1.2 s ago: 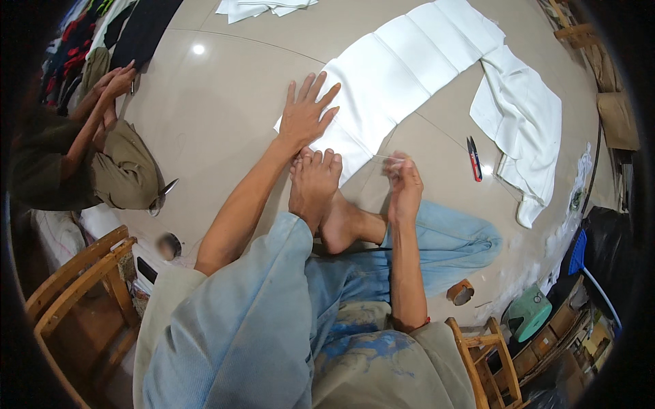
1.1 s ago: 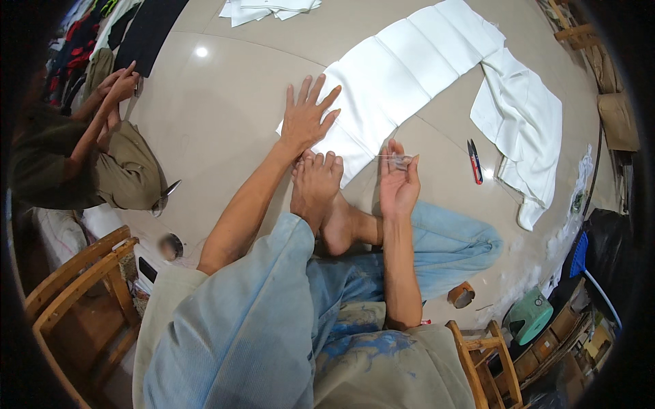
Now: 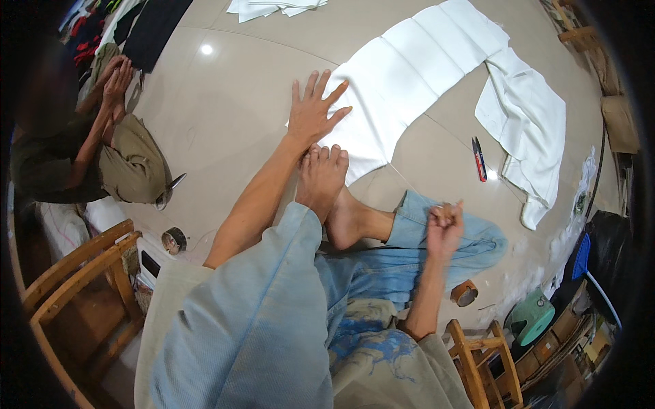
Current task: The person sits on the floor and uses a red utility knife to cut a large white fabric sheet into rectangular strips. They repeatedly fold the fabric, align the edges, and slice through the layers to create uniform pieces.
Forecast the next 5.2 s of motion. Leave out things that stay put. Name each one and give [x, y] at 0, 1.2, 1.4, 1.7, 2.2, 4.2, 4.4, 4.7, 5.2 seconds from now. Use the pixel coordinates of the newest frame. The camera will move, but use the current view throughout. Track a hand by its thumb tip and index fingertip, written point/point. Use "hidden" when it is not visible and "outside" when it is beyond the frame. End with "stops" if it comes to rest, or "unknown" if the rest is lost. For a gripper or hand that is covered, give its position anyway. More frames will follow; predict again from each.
small white fabric piece: [338, 143] [187, 140] [220, 113] [394, 79] [502, 185] outside stops
long white fabric strip: [409, 63] [421, 54] stops
white thread: [440, 212] hidden hidden hidden hidden [472, 151] [473, 161] [472, 160] [415, 46]
left hand: [348, 110]/[346, 83] [188, 137]/[186, 131] [253, 104]/[251, 90] [505, 132]/[500, 115] [568, 352]/[574, 330] [458, 145]/[467, 143] [457, 155]/[472, 153] [458, 152]/[477, 154] [429, 70]/[432, 85]
right hand: [462, 208]/[458, 216] [497, 215]/[497, 209] [494, 212]/[493, 211] [492, 206]/[490, 206] [488, 188]/[488, 187] [492, 166]/[479, 142] [493, 173]/[474, 152] [491, 166]/[487, 149] [461, 170]/[467, 153]

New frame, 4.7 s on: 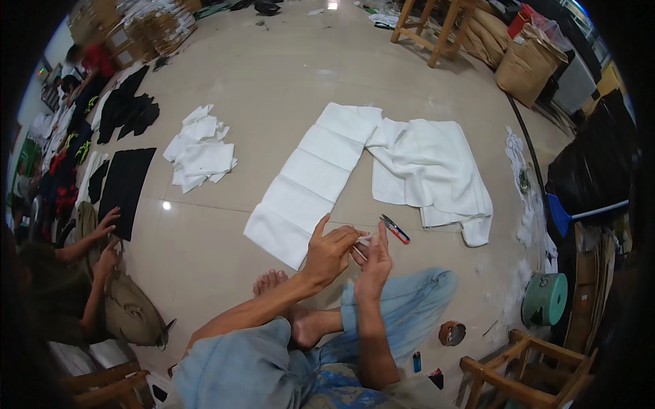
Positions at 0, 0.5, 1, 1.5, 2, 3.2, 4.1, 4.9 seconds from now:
long white fabric strip: [312, 178] [312, 178] [312, 178] [312, 178] [312, 178] [304, 191] stops
white thread: [363, 241] [280, 189] hidden hidden hidden hidden hidden hidden
left hand: [349, 243]/[362, 236] [296, 201]/[306, 208] [327, 257]/[319, 242] [293, 263]/[289, 240] [284, 284]/[278, 271] [291, 261]/[307, 255] [304, 263]/[305, 261] [302, 259]/[304, 260]
right hand: [377, 238]/[377, 224] [350, 255]/[352, 240] [494, 282]/[504, 286] [566, 309]/[585, 290] [567, 263]/[581, 233] [305, 288]/[303, 283] [309, 270]/[309, 266] [308, 269]/[310, 273]

